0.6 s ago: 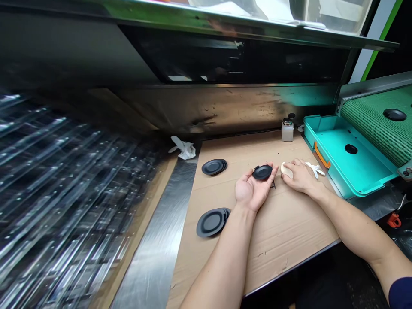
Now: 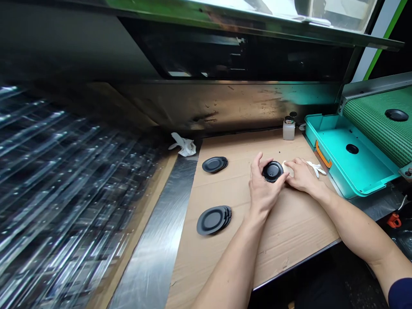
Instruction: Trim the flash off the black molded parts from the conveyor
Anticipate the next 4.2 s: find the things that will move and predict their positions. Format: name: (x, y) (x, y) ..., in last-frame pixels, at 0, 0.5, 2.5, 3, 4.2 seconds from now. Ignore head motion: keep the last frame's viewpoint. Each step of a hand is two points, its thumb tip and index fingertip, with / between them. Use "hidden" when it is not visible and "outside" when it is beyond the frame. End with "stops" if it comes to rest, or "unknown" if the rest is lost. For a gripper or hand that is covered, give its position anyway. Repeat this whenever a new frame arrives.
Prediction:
black round molded part: (272, 171) (275, 181) outside (294, 288) (287, 269)
orange-handled trimming tool: (394, 220) (394, 220) (395, 220) outside outside
left hand: (284, 174)/(261, 153) (276, 170)/(276, 176) outside (304, 296)/(298, 269) (282, 262)/(282, 258)
right hand: (285, 174)/(284, 165) (285, 172)/(285, 165) (382, 215)/(380, 213) outside outside

